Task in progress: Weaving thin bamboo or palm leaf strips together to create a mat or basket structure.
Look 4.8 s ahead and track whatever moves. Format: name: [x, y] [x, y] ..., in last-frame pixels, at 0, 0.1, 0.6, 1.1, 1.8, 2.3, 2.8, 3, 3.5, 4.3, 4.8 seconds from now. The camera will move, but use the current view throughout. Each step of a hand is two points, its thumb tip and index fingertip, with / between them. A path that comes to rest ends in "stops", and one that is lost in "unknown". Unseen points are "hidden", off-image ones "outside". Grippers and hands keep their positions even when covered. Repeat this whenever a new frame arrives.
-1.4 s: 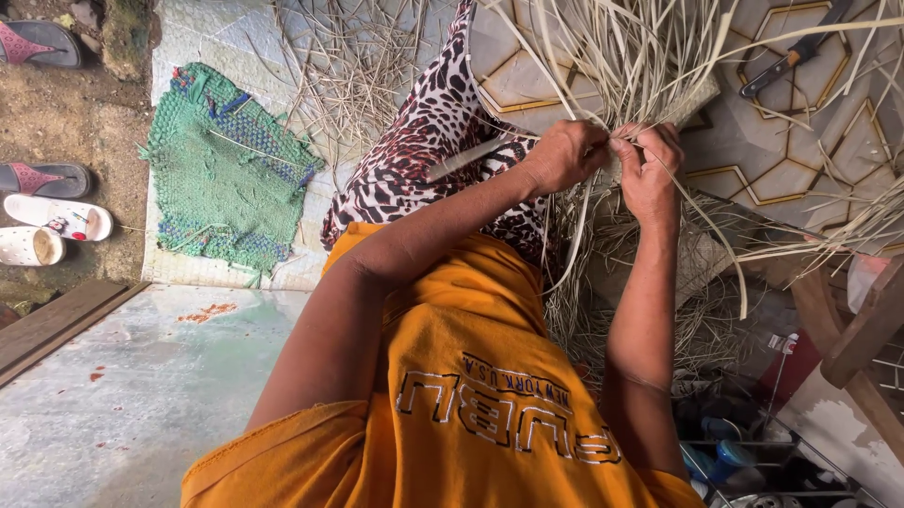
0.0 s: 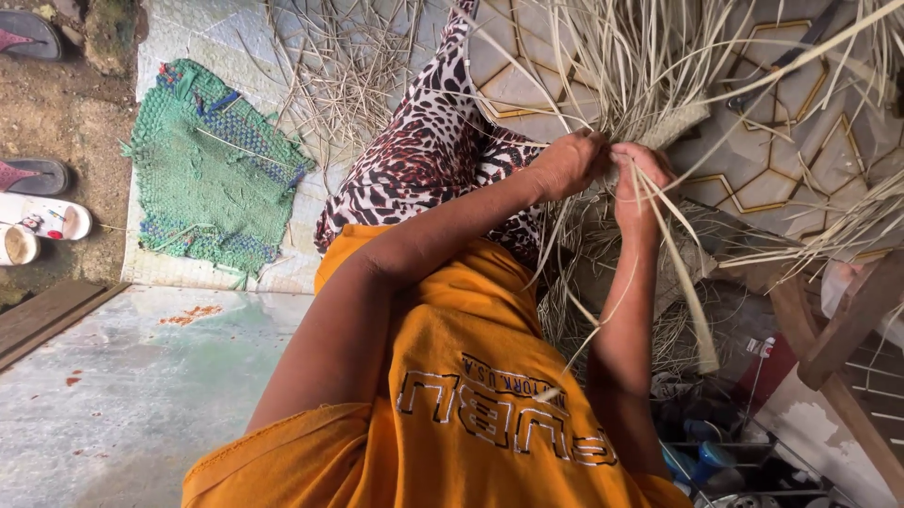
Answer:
left hand: [604, 166]/[604, 154] [611, 161]/[606, 158] [610, 170]/[607, 173] [608, 160]/[603, 167] [605, 161]/[597, 166] [609, 164]/[599, 169] [609, 157]/[598, 164] [610, 151]/[597, 160] [606, 166]/[590, 174] [606, 155]/[601, 152] [618, 135]/[591, 154]
right hand: [613, 153]/[613, 148] [627, 150]/[623, 146] [615, 160]/[616, 147] [618, 160]/[620, 160] [625, 165]/[618, 165] [629, 146]/[624, 145] [627, 142]/[628, 144] [608, 168]/[616, 170] [623, 168]/[618, 162] [617, 157]/[617, 155] [629, 161]/[646, 137]

